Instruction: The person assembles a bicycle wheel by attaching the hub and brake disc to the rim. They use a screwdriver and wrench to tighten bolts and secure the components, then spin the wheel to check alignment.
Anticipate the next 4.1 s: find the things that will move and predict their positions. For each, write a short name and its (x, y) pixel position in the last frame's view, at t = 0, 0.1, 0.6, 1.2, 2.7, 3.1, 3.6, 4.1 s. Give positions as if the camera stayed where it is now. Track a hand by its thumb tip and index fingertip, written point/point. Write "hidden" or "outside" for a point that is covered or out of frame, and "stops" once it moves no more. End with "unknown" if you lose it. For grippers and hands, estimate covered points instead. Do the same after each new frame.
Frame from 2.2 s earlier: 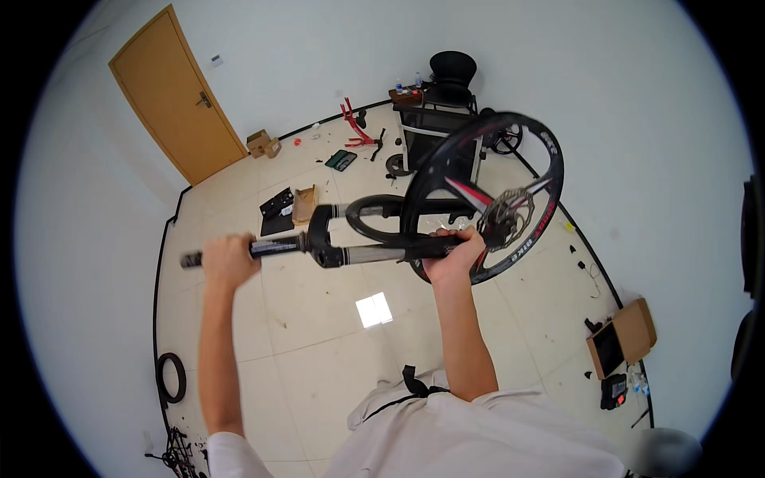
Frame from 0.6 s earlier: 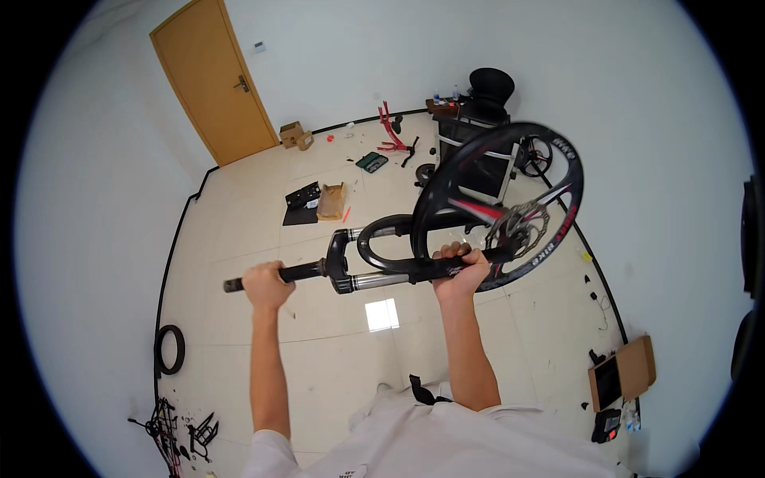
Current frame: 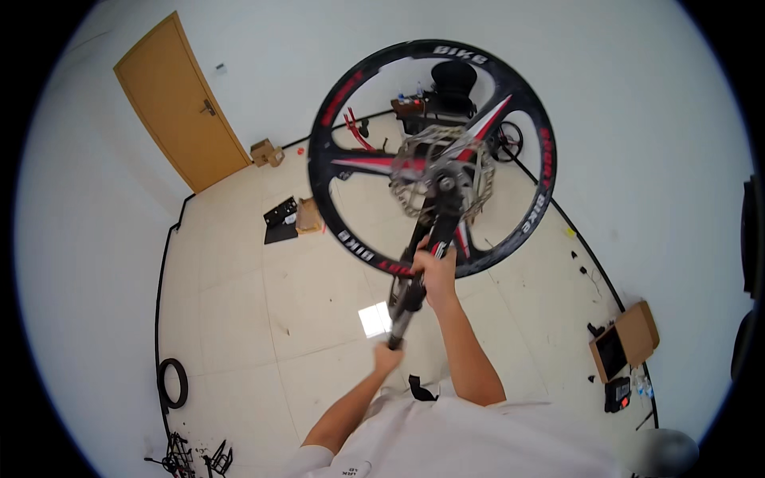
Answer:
black three-spoke bicycle wheel with fork and brake disc: (442, 185) (405, 196) (459, 258) (437, 189) (390, 286) (384, 279) (407, 303) (386, 284)
left hand: (396, 343)/(390, 348) (425, 345)/(417, 354) (279, 327)/(277, 320) (392, 363)/(381, 356) (386, 329)/(382, 327) (366, 297)/(373, 295) (394, 293)/(396, 305) (363, 276)/(369, 280)
right hand: (422, 255)/(426, 248) (399, 269)/(404, 268) (444, 275)/(442, 276) (418, 257)/(421, 253) (422, 320)/(429, 314) (413, 308)/(424, 299) (428, 331)/(436, 332) (413, 308)/(422, 299)

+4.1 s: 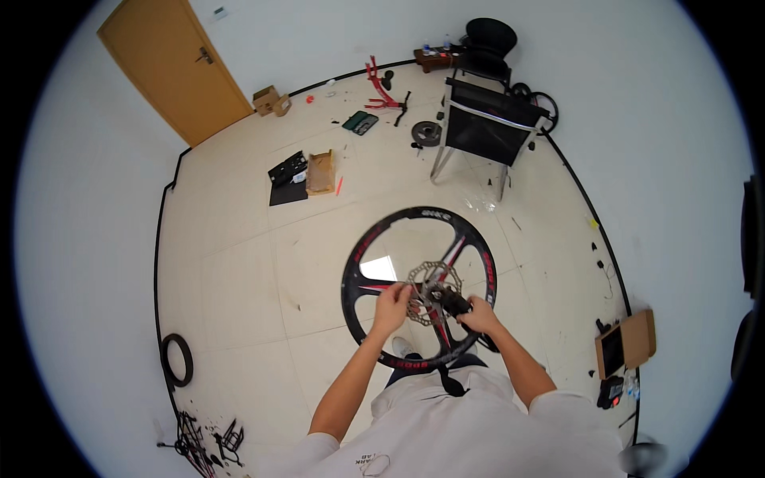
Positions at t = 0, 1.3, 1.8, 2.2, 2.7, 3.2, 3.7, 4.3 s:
black three-spoke bicycle wheel with fork and brake disc: (432, 294) (408, 249) (410, 243) (417, 243) (466, 161) (478, 140) (483, 142) (558, 128)
thin black metal tool: hidden hidden hidden (402, 296) (382, 327) (369, 360) (369, 364) (360, 363)
left hand: (409, 288)/(413, 291) (430, 286)/(429, 281) (432, 280)/(430, 276) (388, 290)/(387, 287) (357, 303)/(359, 298) (348, 342)/(351, 340) (350, 347)/(352, 345) (341, 347)/(344, 344)
right hand: (458, 320)/(466, 308) (432, 281)/(440, 276) (428, 276)/(442, 271) (433, 275)/(443, 273) (471, 232)/(482, 241) (510, 210)/(523, 217) (557, 184)/(560, 179) (515, 205)/(522, 221)

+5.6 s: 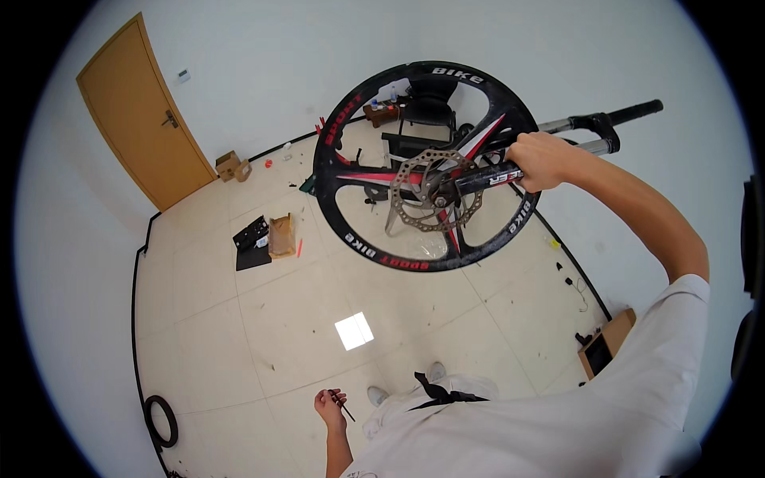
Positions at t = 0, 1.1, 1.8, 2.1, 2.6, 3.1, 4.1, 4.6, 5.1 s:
black three-spoke bicycle wheel with fork and brake disc: (442, 191) (422, 174) (443, 198) (429, 215) (425, 225) (436, 236) (397, 213) (415, 173) (503, 150)
thin black metal tool: (342, 406) (344, 411) (334, 412) (339, 412) (332, 406) (313, 401) (328, 410) (328, 416) (326, 421)
left hand: (324, 391)/(327, 390) (324, 397)/(327, 395) (316, 396)/(320, 395) (320, 396)/(325, 395) (313, 389)/(318, 388) (296, 382)/(300, 381) (308, 394)/(312, 392) (311, 400)/(314, 399) (304, 406)/(308, 405)
right hand: (528, 178)/(527, 173) (499, 210)/(508, 208) (427, 266)/(436, 284) (435, 279)/(450, 291) (484, 262)/(487, 257) (531, 206)/(525, 195) (496, 217)/(497, 212) (429, 266)/(441, 280) (422, 210)/(431, 222)

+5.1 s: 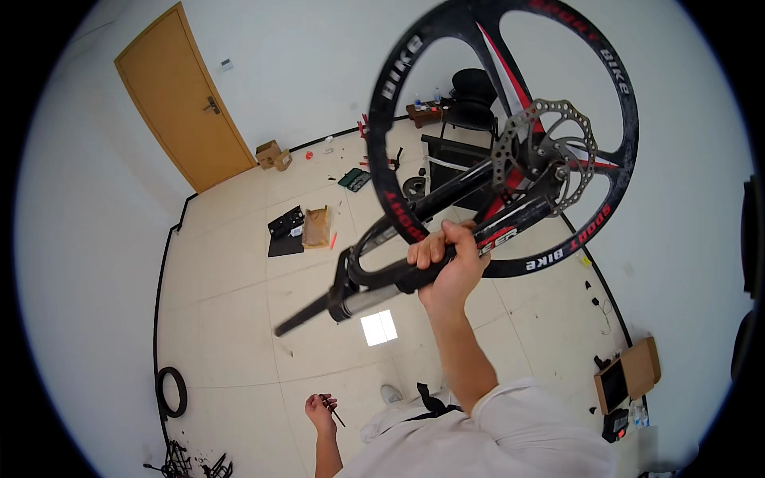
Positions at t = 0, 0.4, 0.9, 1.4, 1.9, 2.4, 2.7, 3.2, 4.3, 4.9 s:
black three-spoke bicycle wheel with fork and brake disc: (535, 167) (514, 128) (425, 220) (511, 196) (519, 187) (463, 233) (557, 202) (549, 197) (613, 301) (607, 388)
left hand: (314, 395)/(319, 394) (312, 408)/(317, 407) (321, 394)/(325, 393) (317, 389)/(320, 388) (320, 393)/(323, 392) (316, 390)/(319, 388) (321, 391)/(324, 390) (320, 390)/(323, 389) (341, 350)/(342, 352) (413, 282)/(412, 287)
right hand: (446, 223)/(454, 237) (444, 222)/(454, 237) (474, 273)/(481, 268) (473, 275)/(477, 287) (501, 264)/(507, 273) (480, 291)/(489, 295) (501, 270)/(507, 280) (499, 270)/(505, 279) (587, 310)/(583, 318) (586, 387)/(578, 389)

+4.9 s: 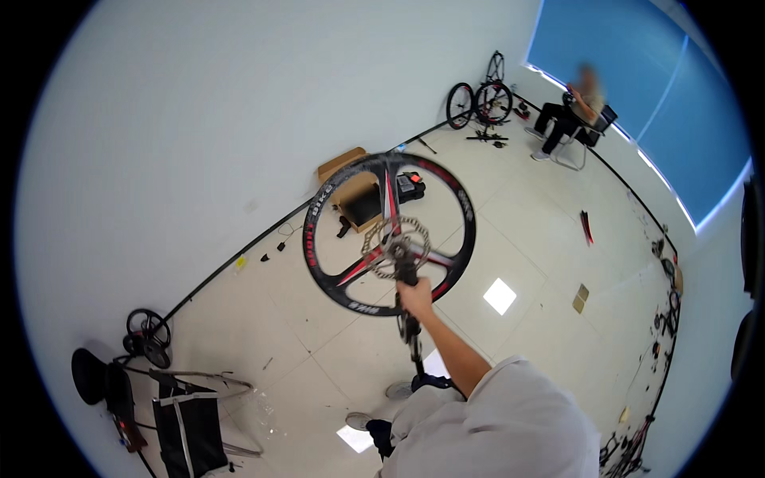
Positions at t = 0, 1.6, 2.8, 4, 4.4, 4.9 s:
black three-spoke bicycle wheel with fork and brake disc: (399, 251) (348, 291) (170, 290) (88, 405) (109, 435) (113, 414)
thin black metal tool: hidden (267, 467) (256, 429) (205, 333) (148, 303) (124, 316)
left hand: outside (244, 458)/(250, 457) (242, 430)/(247, 430) (211, 351)/(209, 348) (158, 313)/(160, 313) (130, 312)/(132, 313)
right hand: (400, 281)/(403, 291) (369, 305)/(381, 303) (189, 286)/(194, 279) (107, 391)/(106, 386) (127, 424)/(124, 419) (136, 418)/(134, 416)

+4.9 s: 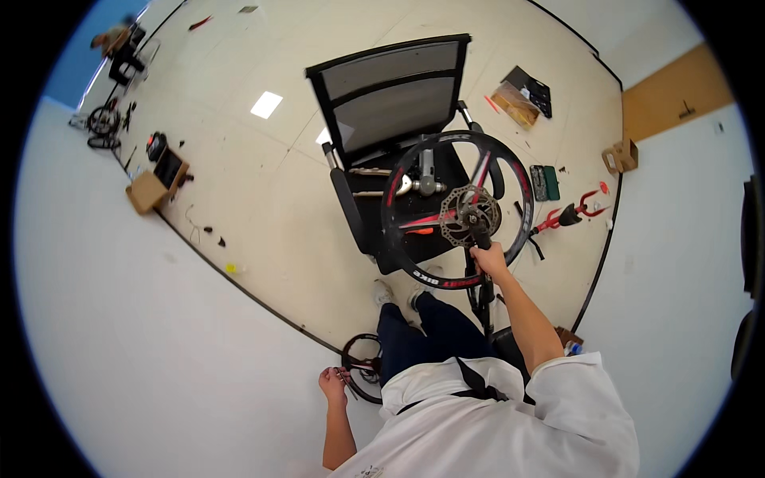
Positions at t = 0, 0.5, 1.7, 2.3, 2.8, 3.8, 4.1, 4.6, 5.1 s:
black three-spoke bicycle wheel with fork and brake disc: (470, 217) (430, 190) (406, 193) (418, 203) (429, 225) (405, 198) (405, 198) (395, 194) (403, 195)
thin black metal tool: (348, 382) (416, 425) (414, 409) (459, 328) (487, 315) hidden hidden hidden hidden
left hand: (329, 369)/(332, 368) (392, 417)/(396, 415) (397, 397)/(399, 398) (452, 328)/(451, 326) (483, 312)/(483, 309) (496, 348)/(494, 346) (482, 317)/(478, 312) (460, 278)/(455, 274) (390, 213)/(387, 213)
right hand: (471, 252)/(474, 259) (439, 219)/(445, 225) (422, 230)/(429, 220) (466, 268)/(473, 248) (492, 314)/(488, 300) (489, 286)/(496, 284) (508, 265)/(514, 260) (512, 232)/(518, 223) (453, 218)/(453, 213)

